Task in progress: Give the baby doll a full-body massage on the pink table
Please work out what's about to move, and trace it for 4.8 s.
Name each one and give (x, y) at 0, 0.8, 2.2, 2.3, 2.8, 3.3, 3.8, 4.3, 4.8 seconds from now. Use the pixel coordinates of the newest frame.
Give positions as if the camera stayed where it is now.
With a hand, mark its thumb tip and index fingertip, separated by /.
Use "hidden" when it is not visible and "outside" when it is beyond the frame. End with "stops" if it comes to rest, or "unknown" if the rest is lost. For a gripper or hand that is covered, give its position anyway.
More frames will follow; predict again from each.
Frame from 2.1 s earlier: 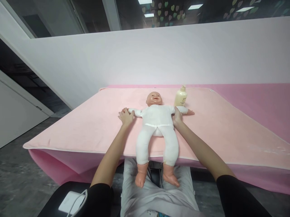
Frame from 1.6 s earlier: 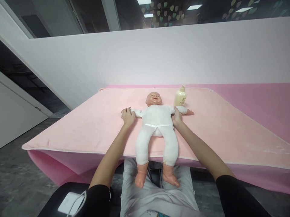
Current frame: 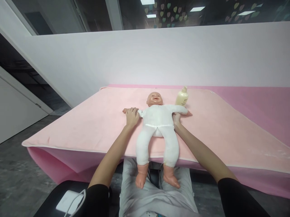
left hand: (137, 112)/(139, 110) (128, 108)/(124, 106) (122, 107)/(125, 105) (122, 107)/(125, 104) (120, 107)/(126, 107) (117, 106)/(125, 105) (125, 105)/(126, 106) (117, 106)/(126, 106) (124, 104)/(127, 107)
right hand: (171, 112)/(171, 111) (196, 107)/(194, 109) (193, 107)/(189, 109) (193, 107)/(189, 109) (191, 107)/(190, 110) (192, 108)/(189, 109) (189, 106)/(190, 110) stops

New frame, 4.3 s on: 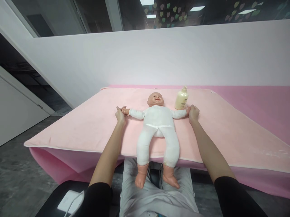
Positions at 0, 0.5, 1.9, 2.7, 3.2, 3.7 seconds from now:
left hand: (117, 106)/(126, 107) (124, 104)/(127, 107) (118, 105)/(126, 108) (118, 106)/(127, 107) (119, 106)/(125, 107) (121, 111)/(120, 108)

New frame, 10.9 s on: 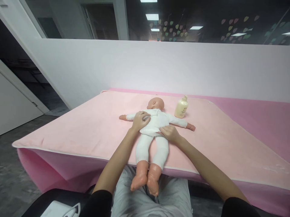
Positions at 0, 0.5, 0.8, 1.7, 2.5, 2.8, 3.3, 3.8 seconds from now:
left hand: (150, 118)/(152, 116) (156, 127)/(156, 123) (155, 127)/(155, 125) (155, 125)/(155, 124) (155, 121)/(154, 121) (155, 121)/(153, 123) (154, 115)/(154, 115) (151, 116)/(151, 114)
right hand: (157, 132)/(162, 134) (157, 132)/(161, 134) (157, 131)/(162, 134) (157, 122)/(159, 125) (158, 121)/(159, 118) (159, 120)/(157, 116) (159, 119)/(158, 119) (159, 116)/(157, 113)

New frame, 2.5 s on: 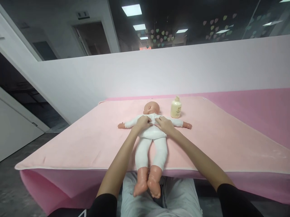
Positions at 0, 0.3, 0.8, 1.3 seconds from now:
left hand: (152, 124)/(151, 125) (152, 125)/(150, 126) (150, 119)/(151, 119) (148, 120)/(148, 118)

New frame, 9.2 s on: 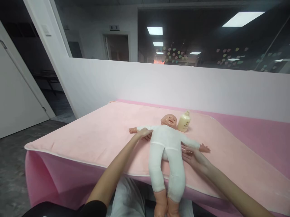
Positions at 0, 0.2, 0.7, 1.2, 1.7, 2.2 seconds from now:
right hand: (183, 147)/(182, 145) (183, 132)/(181, 130) (169, 116)/(170, 114) (167, 117)/(167, 114) stops

